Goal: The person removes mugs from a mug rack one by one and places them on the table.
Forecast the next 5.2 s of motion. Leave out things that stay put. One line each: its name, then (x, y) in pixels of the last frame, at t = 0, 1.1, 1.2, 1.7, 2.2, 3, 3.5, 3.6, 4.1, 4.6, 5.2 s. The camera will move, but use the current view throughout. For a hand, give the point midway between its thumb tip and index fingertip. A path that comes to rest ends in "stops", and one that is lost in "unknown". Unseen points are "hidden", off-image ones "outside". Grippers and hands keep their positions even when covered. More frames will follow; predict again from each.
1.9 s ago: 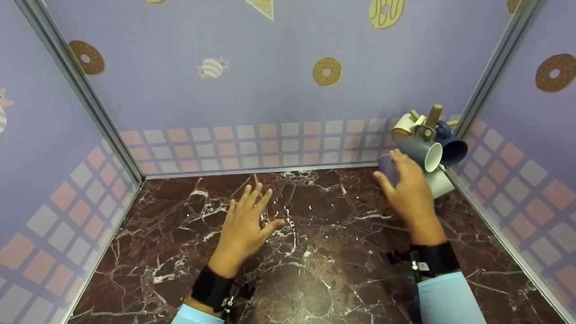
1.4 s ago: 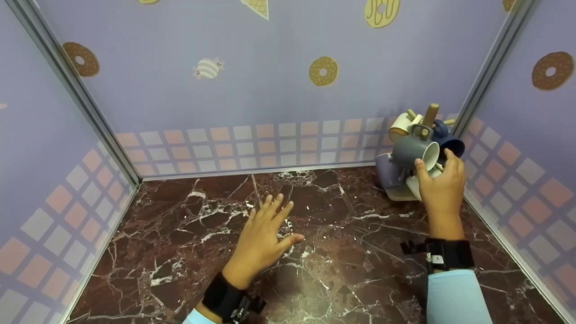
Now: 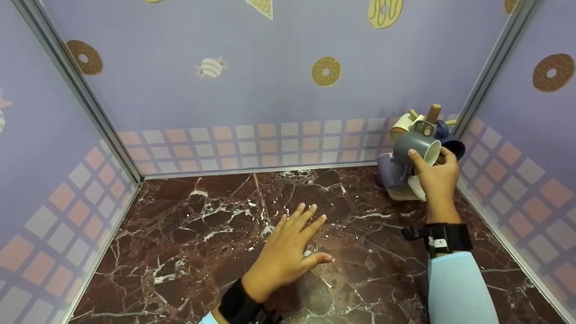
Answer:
gray mug with white interior: (417, 148) (316, 187) (308, 195) (301, 218) (307, 226) (297, 212) (247, 185) (234, 182) (180, 186) (158, 202) (159, 208)
left hand: (325, 233) (269, 194) (266, 192) (277, 207) (285, 224) (275, 212) (228, 190) (216, 188) (166, 193) (147, 208) (148, 214)
right hand: (422, 145) (320, 182) (312, 190) (299, 214) (303, 222) (302, 206) (300, 197) (296, 200) (267, 230) (253, 258) (251, 262)

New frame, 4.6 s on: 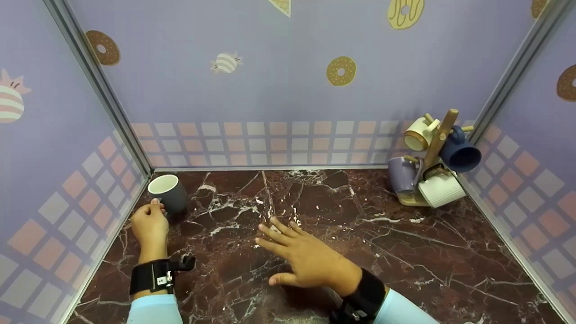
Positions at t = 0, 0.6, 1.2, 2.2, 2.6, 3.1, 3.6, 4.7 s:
left hand: (156, 200) (157, 206) (158, 207) (213, 175) (250, 183) (273, 198) (291, 209) (321, 238)
right hand: (259, 255) (258, 259) (259, 253) (279, 232) (298, 213) (321, 193) (361, 157) (448, 102)

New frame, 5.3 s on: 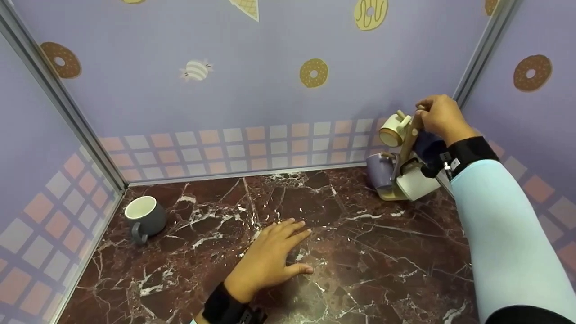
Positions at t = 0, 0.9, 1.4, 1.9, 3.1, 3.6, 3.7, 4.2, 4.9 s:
navy blue mug: (428, 148) (428, 158) (413, 156) (405, 154) (398, 151) stops
right hand: (413, 107) (412, 105) (408, 108) (402, 113) (407, 105) (424, 127) (423, 131) (404, 150) (403, 152)

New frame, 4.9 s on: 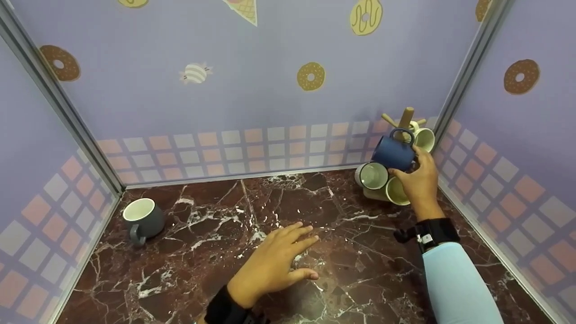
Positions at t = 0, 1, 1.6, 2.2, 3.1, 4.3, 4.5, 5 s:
navy blue mug: (394, 153) (373, 158) (306, 177) (285, 209) (288, 230) (264, 196) (247, 189) (211, 191)
left hand: (315, 251) (307, 243) (277, 216) (256, 197) (259, 218) (235, 202) (223, 197) (194, 199)
right hand: (398, 154) (379, 161) (313, 182) (296, 210) (301, 227) (294, 198) (292, 200) (277, 217)

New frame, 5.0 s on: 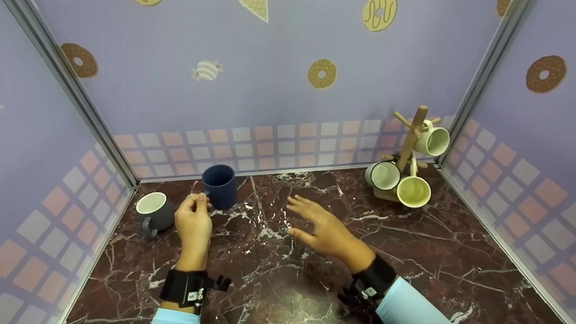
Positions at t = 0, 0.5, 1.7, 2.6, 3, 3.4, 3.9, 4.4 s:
navy blue mug: (220, 186) (192, 196) (186, 207) stops
left hand: (203, 194) (182, 202) (178, 213) (172, 208) (182, 195) (216, 184) (262, 190) (285, 203)
right hand: (284, 215) (274, 227) (264, 242) unknown

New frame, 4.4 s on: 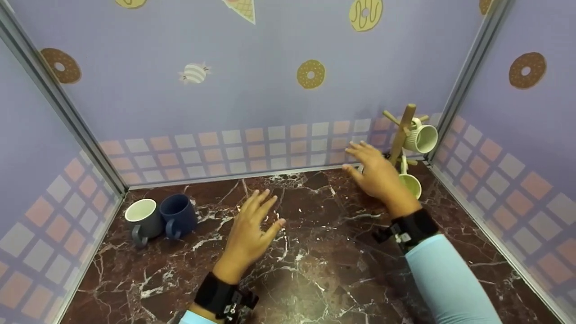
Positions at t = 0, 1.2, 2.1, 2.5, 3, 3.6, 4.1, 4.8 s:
left hand: (277, 205) (300, 213) (309, 222) (312, 225) unknown
right hand: (341, 154) (406, 101) (403, 106) (402, 106) (398, 108) (392, 112) stops

